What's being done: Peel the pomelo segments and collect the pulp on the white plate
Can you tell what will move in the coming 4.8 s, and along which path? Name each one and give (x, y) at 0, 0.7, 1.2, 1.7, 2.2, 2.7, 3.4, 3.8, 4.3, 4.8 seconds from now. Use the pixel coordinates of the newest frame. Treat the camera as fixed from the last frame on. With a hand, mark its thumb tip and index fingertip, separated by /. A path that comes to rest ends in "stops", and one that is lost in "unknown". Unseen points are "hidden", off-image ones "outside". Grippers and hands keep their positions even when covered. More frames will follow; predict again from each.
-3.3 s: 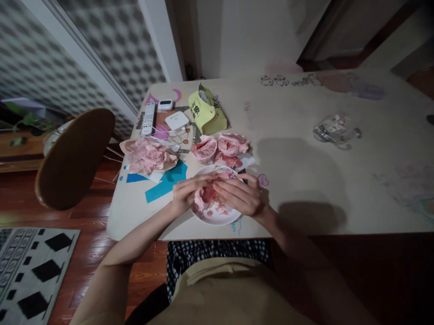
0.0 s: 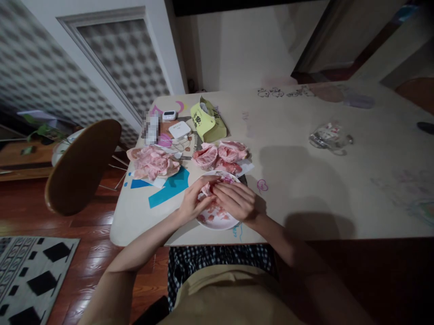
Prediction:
right hand: (217, 196)/(210, 191) (222, 187)/(216, 186) (217, 199)/(208, 193) (224, 192)/(215, 186) (219, 204)/(209, 198) (236, 182)/(229, 175) (216, 199)/(208, 196) (221, 199)/(212, 196) (232, 186)/(222, 182) (243, 177)/(227, 174)

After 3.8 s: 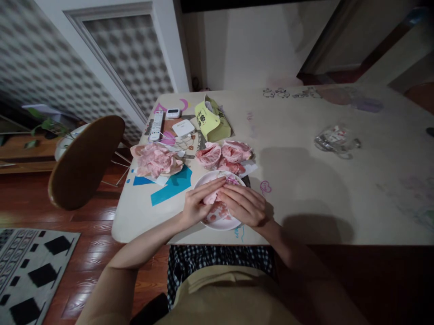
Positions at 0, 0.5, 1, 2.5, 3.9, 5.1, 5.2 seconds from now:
pink pomelo segment with membrane: (212, 195) (212, 194) (211, 193) (195, 179) hidden (205, 180) (206, 181)
left hand: (219, 200)/(225, 183) (219, 199)/(224, 185) (216, 199)/(224, 186) (201, 180)/(203, 168) (215, 220)/(230, 214) (209, 182)/(209, 170) (209, 182)/(210, 171)
right hand: (225, 199)/(216, 197) (236, 186)/(227, 182) (248, 178)/(232, 175) (242, 183)/(229, 177) (159, 149)/(154, 151) (219, 183)/(218, 180) (218, 184)/(217, 183)

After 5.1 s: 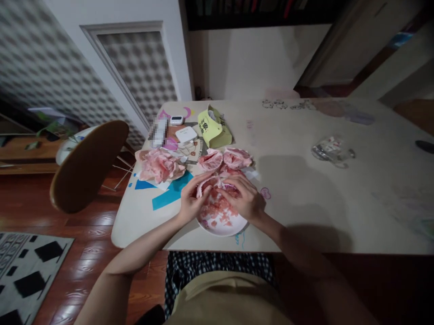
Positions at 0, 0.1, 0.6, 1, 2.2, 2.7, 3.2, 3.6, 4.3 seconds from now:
pink pomelo segment with membrane: (207, 185) (209, 185) (211, 192) (214, 187) (217, 196) (216, 202) (218, 205) (217, 206) (215, 208)
left hand: (211, 187)/(212, 176) (211, 187)/(213, 177) (212, 185)/(215, 178) (215, 189)/(213, 175) (218, 203)/(219, 185) (209, 206)/(219, 202) (211, 214)/(219, 209) (210, 214)/(218, 214) (210, 218)/(222, 216)
right hand: (221, 188)/(221, 185) (220, 189)/(220, 188) (224, 191)/(215, 189) (227, 187)/(221, 183) (225, 192)/(218, 191) (221, 204)/(215, 205) (225, 212)/(217, 207) (227, 212)/(216, 207) (230, 218)/(218, 209)

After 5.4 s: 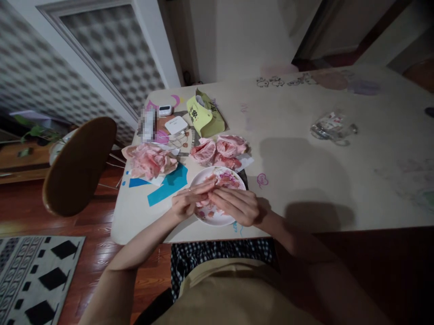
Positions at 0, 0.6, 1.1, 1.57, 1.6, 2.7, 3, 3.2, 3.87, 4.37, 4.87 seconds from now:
pink pomelo segment with membrane: (206, 196) (210, 178) (215, 173) (212, 178) (211, 179) (212, 177) (210, 182) (206, 186) (211, 187) (211, 188) (217, 189)
left hand: (200, 204)/(206, 202) (212, 186)/(206, 168) (221, 179)/(221, 156) (219, 180)/(217, 165) (219, 179)/(217, 166) (215, 178)/(218, 168) (212, 184)/(216, 173) (210, 184)/(213, 175) (210, 195)/(220, 181) (213, 203)/(224, 195) (212, 202)/(218, 196)
right hand: (217, 205)/(207, 199) (219, 183)/(210, 179) (225, 175)/(220, 171) (225, 176)/(217, 176) (226, 176)/(217, 176) (225, 176)/(218, 175) (223, 185)/(214, 180) (218, 190)/(210, 182) (227, 187)/(218, 183) (232, 188)/(222, 184) (223, 198)/(216, 196)

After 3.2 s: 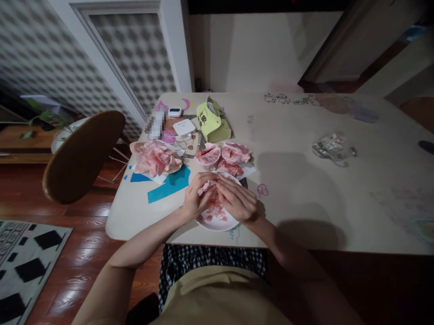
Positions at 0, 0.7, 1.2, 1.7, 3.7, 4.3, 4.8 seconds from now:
pink pomelo segment with membrane: (209, 189) (214, 191) (214, 191) (219, 193) (215, 193) (213, 188) (217, 193)
left hand: (213, 188)/(217, 179) (212, 198)/(223, 186) (215, 207)/(226, 199) (212, 206)/(220, 199) (211, 194)/(207, 202) (211, 191)/(213, 182) unknown
right hand: (220, 194)/(214, 185) (229, 192)/(222, 187) (234, 194)/(226, 188) (224, 203)/(218, 199) (222, 196)/(215, 192) (223, 193)/(217, 188) (222, 201)/(216, 197)

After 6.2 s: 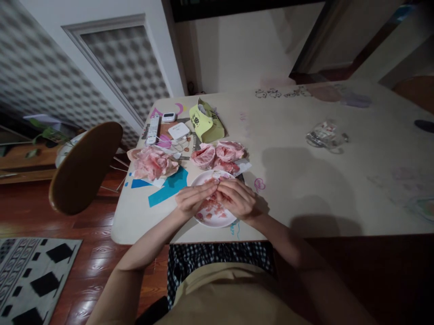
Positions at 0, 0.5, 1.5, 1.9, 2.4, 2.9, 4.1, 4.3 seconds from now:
right hand: (217, 190)/(213, 188) (223, 197)/(213, 192) (220, 193)/(211, 188) (225, 187)/(213, 185) (220, 195)/(210, 190) (217, 194)/(210, 190) (223, 186)/(214, 182) (224, 183)/(216, 180)

